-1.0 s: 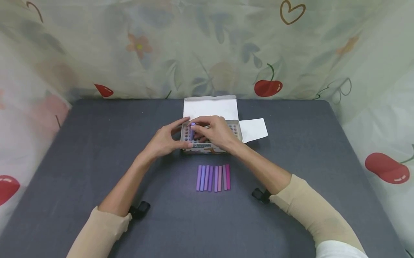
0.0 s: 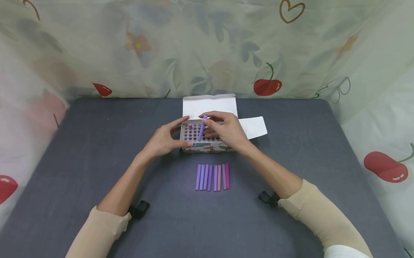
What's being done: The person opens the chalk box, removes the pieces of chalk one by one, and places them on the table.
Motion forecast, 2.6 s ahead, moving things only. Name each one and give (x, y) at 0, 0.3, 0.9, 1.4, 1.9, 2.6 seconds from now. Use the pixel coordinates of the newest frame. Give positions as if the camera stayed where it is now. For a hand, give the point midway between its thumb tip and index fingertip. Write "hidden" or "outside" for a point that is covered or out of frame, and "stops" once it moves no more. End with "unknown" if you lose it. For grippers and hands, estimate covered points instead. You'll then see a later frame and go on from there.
lavender chalk stick: (202, 128) (207, 129) (217, 136) (225, 144) (233, 154) (236, 163)
right hand: (202, 120) (207, 120) (216, 126) (224, 133) (230, 143) (234, 152)

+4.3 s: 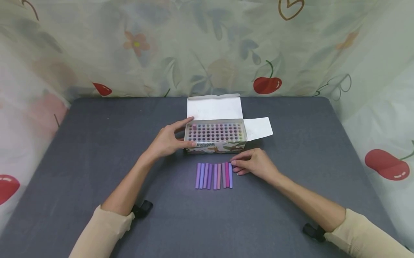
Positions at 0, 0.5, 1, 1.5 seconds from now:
right hand: (231, 160) (230, 158) (229, 153) (226, 142)

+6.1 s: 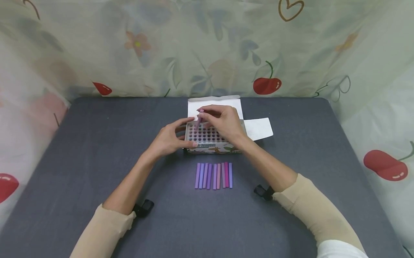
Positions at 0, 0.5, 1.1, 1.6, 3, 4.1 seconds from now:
mauve pink chalk stick: (199, 120) (210, 124) (221, 134) (232, 145) (237, 170) (235, 174)
right hand: (200, 114) (211, 116) (220, 124) (231, 134) (234, 157) (235, 160)

